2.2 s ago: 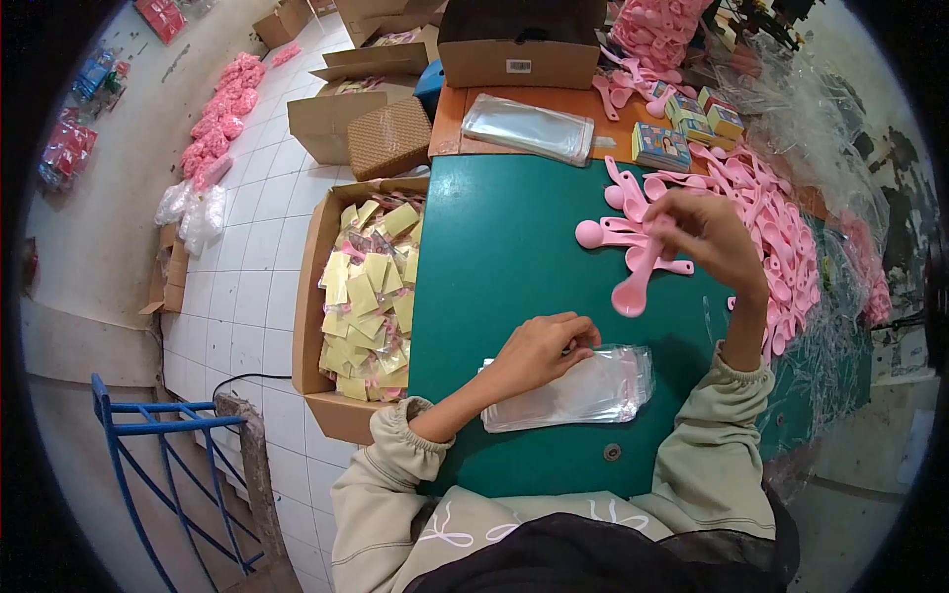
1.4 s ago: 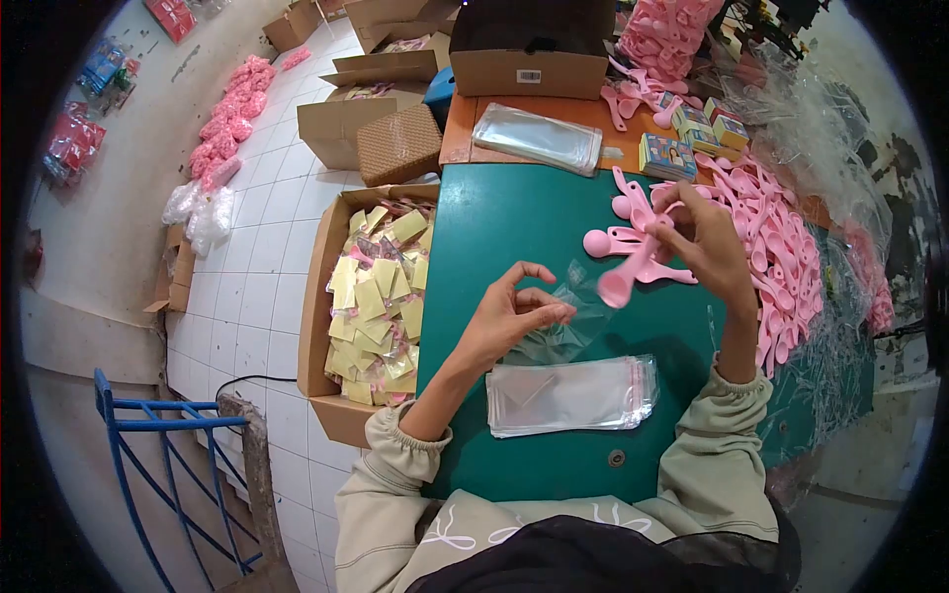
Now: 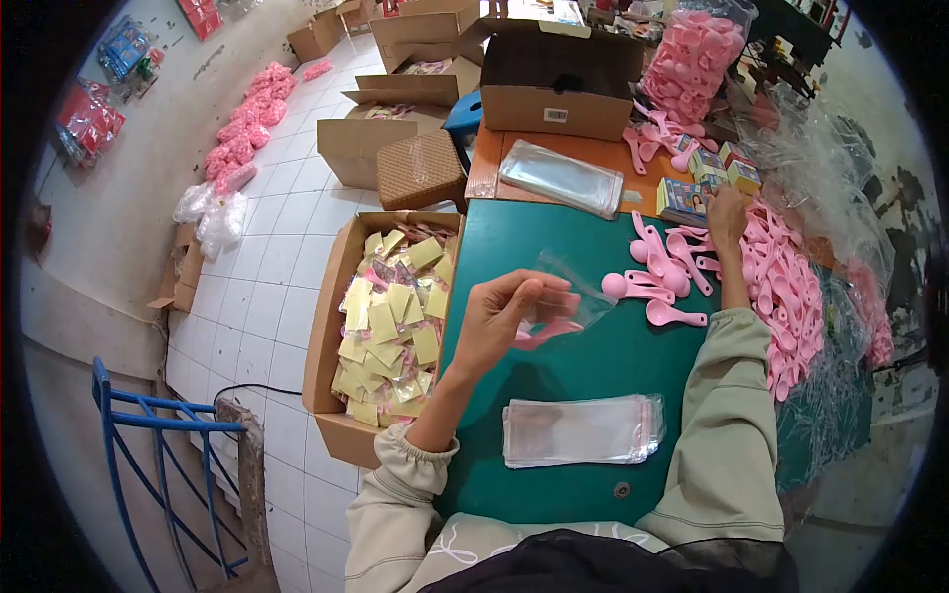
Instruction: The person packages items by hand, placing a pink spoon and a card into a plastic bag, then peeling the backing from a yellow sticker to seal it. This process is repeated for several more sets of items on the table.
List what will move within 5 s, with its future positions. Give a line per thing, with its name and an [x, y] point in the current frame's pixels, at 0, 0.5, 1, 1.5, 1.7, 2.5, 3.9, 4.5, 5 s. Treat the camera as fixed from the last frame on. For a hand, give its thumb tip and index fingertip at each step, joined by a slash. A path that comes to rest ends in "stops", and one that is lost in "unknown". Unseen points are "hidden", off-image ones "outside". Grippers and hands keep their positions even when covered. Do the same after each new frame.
pink plastic spoon: [546, 332] [558, 336] [560, 363] [572, 305] [568, 290] hidden [584, 309] [579, 316] [574, 318]
clear plastic bag: [564, 301] [581, 315] [575, 350] [590, 301] [574, 287] [561, 290] [566, 293] [561, 286] [558, 287]
picture card with yellow back: hidden [621, 305] [594, 330] [578, 294] [570, 279] [558, 267] [563, 273] [560, 278] [558, 280]
left hand: [535, 277]/[562, 286] [571, 299]/[580, 297] [588, 329]/[577, 274] [540, 302]/[539, 264] [534, 293]/[516, 254] [541, 329]/[526, 292] [537, 320]/[540, 313] [550, 320]/[538, 317] [548, 319]/[542, 291]
right hand: [709, 200]/[722, 188] [648, 298]/[646, 283] [603, 337]/[616, 324] [613, 293]/[625, 295] [603, 284]/[611, 277] [563, 354]/[562, 339] [589, 324]/[593, 309] [588, 308]/[594, 306] [587, 316]/[586, 293]

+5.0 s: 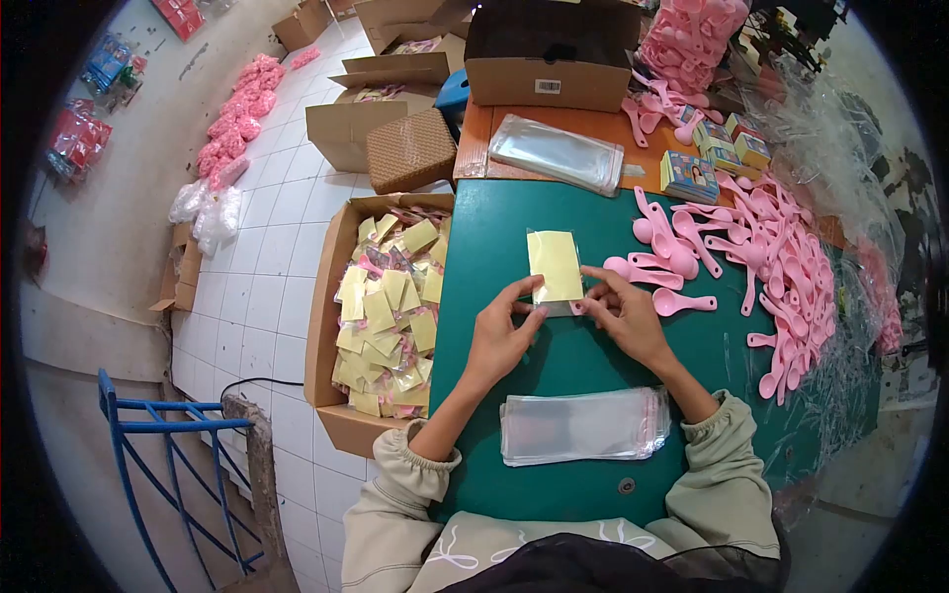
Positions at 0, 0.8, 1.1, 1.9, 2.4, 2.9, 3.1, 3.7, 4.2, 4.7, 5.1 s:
pink plastic spoon: hidden [655, 280] [642, 343] [632, 324] [605, 344] [556, 342] [542, 339] [521, 307] [544, 316] [554, 328] [579, 272]
clear plastic bag: hidden hidden [601, 403] [591, 351] [598, 352] [589, 314] [569, 303] [541, 283] [568, 302] [580, 309] [602, 258]
picture card with yellow back: hidden hidden hidden hidden hidden hidden [685, 169] [636, 247] [609, 297] [594, 299] [598, 250]
left hand: [545, 308]/[538, 278] [615, 401]/[610, 386] [602, 384]/[602, 373] [583, 347]/[584, 316] [587, 333]/[599, 309] [549, 284]/[575, 294] [526, 282]/[554, 288] [550, 242]/[555, 251] [580, 269]/[585, 263] [587, 268]/[578, 247] [542, 262]/[546, 240]
right hand: [588, 304]/[586, 279] [687, 266]/[683, 259] [694, 348]/[688, 339] [675, 298]/[663, 286] [637, 320]/[636, 290] [639, 253]/[631, 244] [706, 174]/[714, 174] [668, 245]/[669, 231] [619, 302]/[631, 284] [621, 299]/[635, 295] [630, 263]/[644, 270]

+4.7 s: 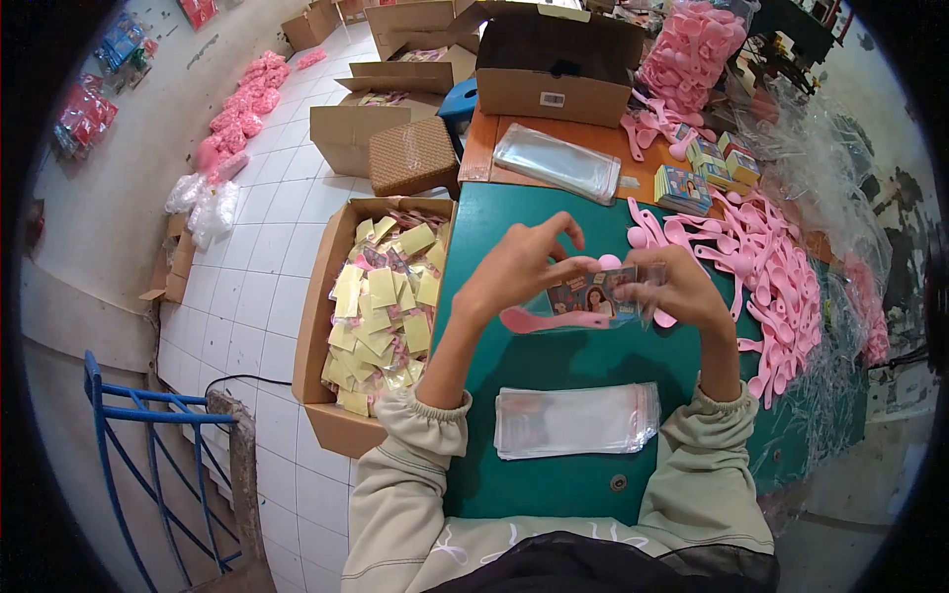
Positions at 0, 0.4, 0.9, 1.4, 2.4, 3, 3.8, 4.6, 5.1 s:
pink plastic spoon: [553, 320] [578, 267] [581, 255] [575, 271] [563, 299] [568, 298] [569, 305] [519, 310] hidden
clear plastic bag: [578, 302] [600, 256] [593, 247] [550, 269] [551, 285] [555, 281] [549, 274] [506, 275] hidden
picture card with yellow back: [592, 294] [597, 248] [580, 237] [550, 248] [549, 259] [551, 261] [547, 268] [505, 269] hidden
pink plastic spoon: [614, 264] [614, 264] [614, 264] [614, 264] [614, 264] [614, 264] [614, 264] [614, 264] [635, 265]
left hand: [586, 264]/[578, 245] [544, 257]/[547, 238] [531, 260]/[527, 239] [526, 317]/[518, 283] [530, 311]/[533, 282] [530, 311]/[541, 300] [536, 312]/[524, 310] [488, 306]/[483, 274] [563, 360]/[559, 349]
right hand: [617, 294]/[630, 291] [626, 259]/[639, 268] [607, 258]/[613, 245] [554, 334]/[553, 317] [772, 257]/[772, 246] [579, 315]/[583, 305] [580, 303]/[581, 302] [618, 295]/[620, 280] [665, 274]/[662, 262]

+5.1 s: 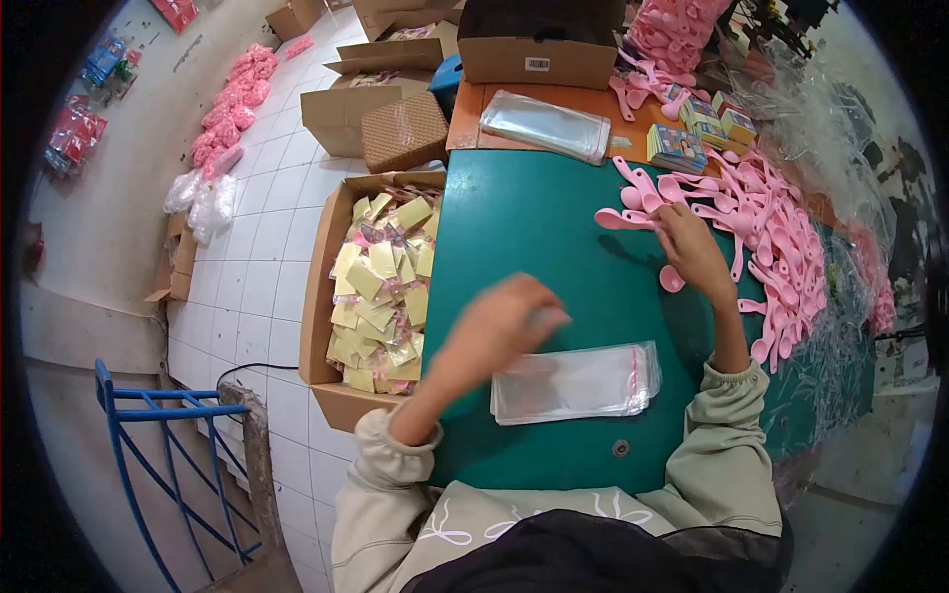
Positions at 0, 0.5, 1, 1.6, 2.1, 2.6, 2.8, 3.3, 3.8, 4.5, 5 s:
pink plastic spoon: [626, 221] [638, 326] [644, 248] [622, 251] [597, 269] [562, 265] [566, 255] [546, 273] [558, 290] [560, 320] [559, 275]
clear plastic bag: hidden [571, 364] [577, 309] [565, 306] [582, 294] [571, 249] [574, 233] [556, 240] [569, 266] [571, 305] [571, 255]
picture card with yellow back: hidden hidden hidden hidden hidden [671, 138] [673, 144] [646, 154] [628, 236] [576, 291] [561, 246]
left hand: [555, 320]/[551, 309] [600, 340]/[597, 329] [568, 293]/[565, 276] [564, 285]/[560, 265] [562, 275]/[575, 285] [525, 232]/[561, 237] [530, 226]/[557, 224] [523, 221]/[551, 231] [550, 242]/[563, 253] [566, 289]/[550, 220] [522, 257]/[497, 207]
right hand: [660, 231]/[656, 219] [658, 302]/[658, 288] [667, 231]/[675, 206] [654, 227]/[670, 204] [627, 247]/[645, 226] [680, 129]/[680, 121] [702, 150]/[708, 149] [692, 165]/[685, 152] [690, 220]/[677, 203] [601, 289]/[609, 280] [593, 254]/[607, 252]

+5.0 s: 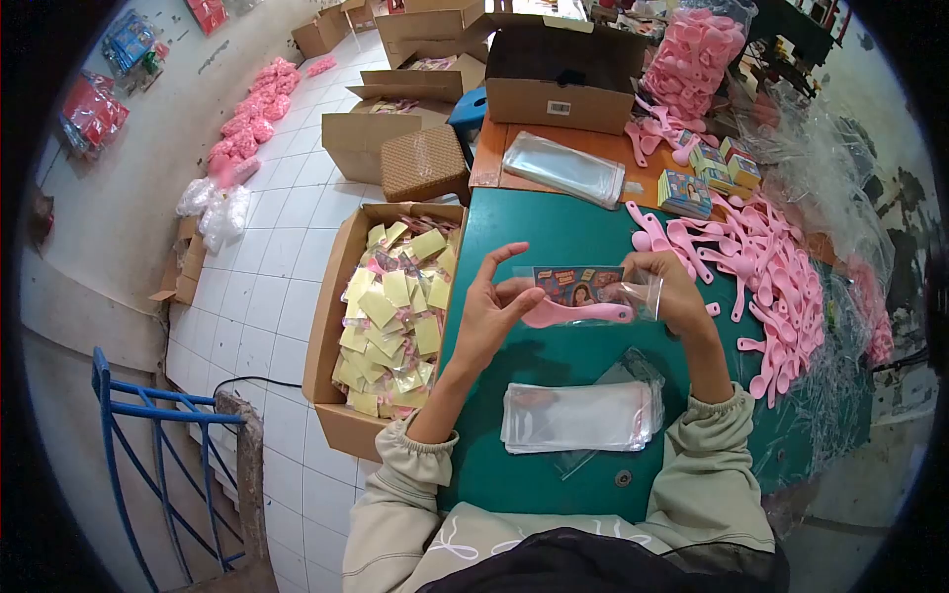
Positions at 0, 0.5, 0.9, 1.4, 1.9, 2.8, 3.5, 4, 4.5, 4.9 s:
clear plastic bag: [587, 295] [592, 294] [557, 279] [564, 289] [571, 288] [568, 278] [565, 289] stops
picture card with yellow back: [578, 286] [575, 285] [557, 256] [564, 267] [573, 257] [569, 255] [562, 263] stops
left hand: [542, 294]/[520, 246] [547, 299]/[532, 253] [545, 307]/[526, 277] [556, 335]/[551, 280] [570, 348]/[556, 284] [531, 296]/[544, 282] [549, 319]/[538, 281] [545, 326]/[527, 278] [539, 325]/[518, 270] [542, 324]/[536, 281]
right hand: [608, 294]/[620, 293] [614, 284]/[617, 282] [587, 320]/[581, 295] [579, 298]/[567, 280] [586, 285]/[580, 263] [555, 337]/[559, 325] [624, 334]/[627, 320] [556, 357]/[557, 341] [564, 359]/[564, 347] [736, 306]/[741, 296]

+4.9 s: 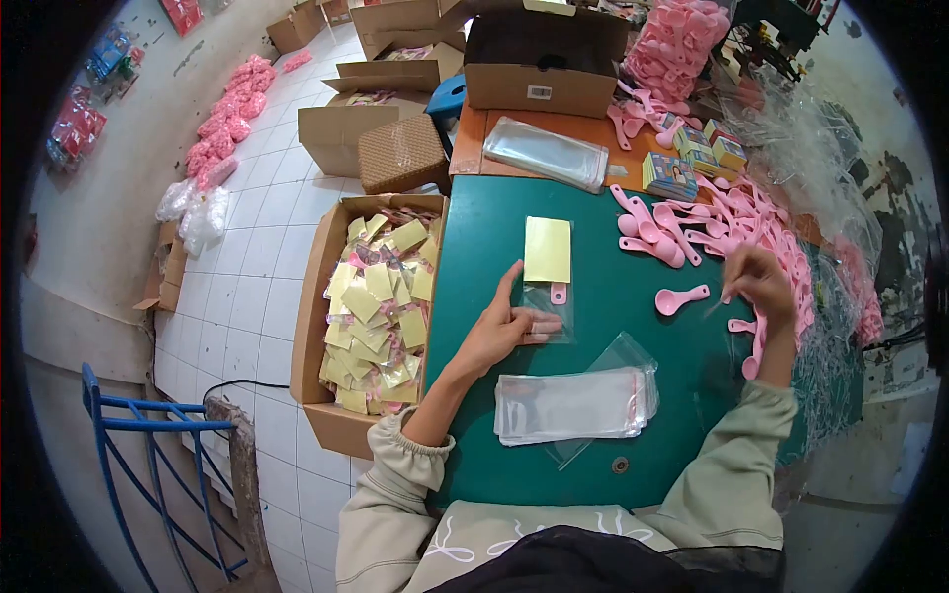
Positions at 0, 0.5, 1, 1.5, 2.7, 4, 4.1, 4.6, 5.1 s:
pink plastic spoon: [681, 298] [681, 298] [681, 298] [681, 298] [670, 290] [648, 281] [641, 284] [631, 296] [613, 313]
clear plastic bag: [598, 400] [598, 400] [598, 400] [598, 400] [598, 400] [592, 341] [591, 341] [594, 334] [586, 329]
left hand: [530, 312]/[522, 268] [543, 311]/[556, 293] [546, 310]/[537, 304] [543, 303]/[532, 304] [548, 491]/[615, 469] [583, 329]/[573, 317] [584, 329]/[575, 313] [587, 326]/[584, 310] [578, 320]/[586, 322]
right hand: [727, 289]/[733, 278] [582, 309]/[587, 288] [583, 300]/[585, 295] [583, 284]/[583, 288] [681, 303]/[684, 288] [670, 254]/[671, 243] [665, 257]/[668, 242] [657, 266]/[671, 253] [636, 281]/[652, 273]

